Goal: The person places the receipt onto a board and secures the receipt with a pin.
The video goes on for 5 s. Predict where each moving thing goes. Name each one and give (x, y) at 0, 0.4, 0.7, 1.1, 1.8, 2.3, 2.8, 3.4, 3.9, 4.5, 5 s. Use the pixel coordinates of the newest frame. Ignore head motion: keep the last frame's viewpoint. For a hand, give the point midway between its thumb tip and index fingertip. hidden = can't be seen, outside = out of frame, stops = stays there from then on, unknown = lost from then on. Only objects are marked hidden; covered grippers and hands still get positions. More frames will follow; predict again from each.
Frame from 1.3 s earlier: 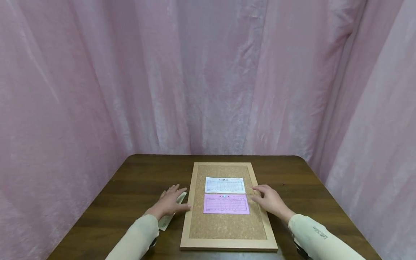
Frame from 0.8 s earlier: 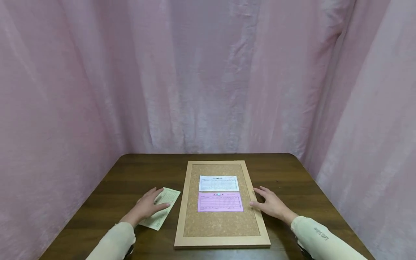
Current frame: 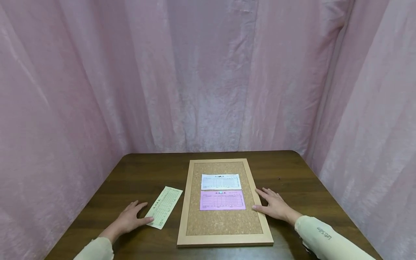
pale green receipt: (164, 207) (164, 207) (162, 207) (161, 204) (160, 203) (161, 203) (160, 202) (162, 199) (161, 198) (157, 197) (156, 189)
left hand: (150, 210) (148, 211) (148, 211) (147, 210) (145, 211) (147, 209) (147, 209) (149, 206) (148, 205) (143, 198) (144, 192)

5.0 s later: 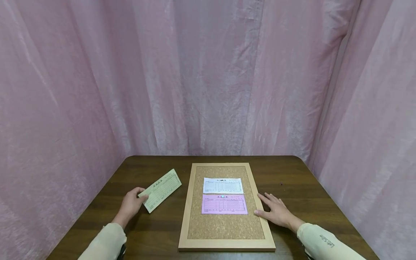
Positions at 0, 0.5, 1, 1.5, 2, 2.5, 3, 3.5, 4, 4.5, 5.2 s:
pale green receipt: (160, 191) (168, 185) (177, 182) (187, 180) (201, 182) (213, 186) (218, 189) (220, 192) (220, 197) (220, 204) (222, 214)
left hand: (146, 194) (153, 189) (161, 185) (171, 184) (184, 184) (196, 187) (201, 189) (200, 191) (199, 192) (197, 197) (198, 205)
right hand: (254, 201) (254, 201) (254, 200) (254, 191) (250, 179) (239, 173) (235, 174) (236, 181) (238, 190) (239, 198) (239, 203)

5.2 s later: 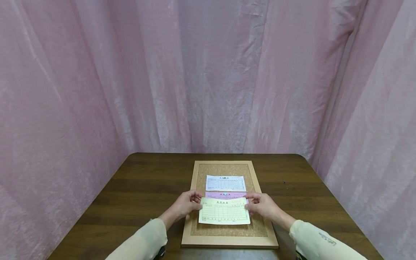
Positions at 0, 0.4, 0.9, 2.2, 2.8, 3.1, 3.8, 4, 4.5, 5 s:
pale green receipt: (224, 212) (227, 219) (227, 223) stops
left hand: (200, 203) (202, 210) (203, 213) (204, 222) stops
right hand: (242, 202) (243, 209) (243, 212) (245, 213) (246, 215) (246, 214) (247, 214) (247, 214) (254, 201) (281, 178)

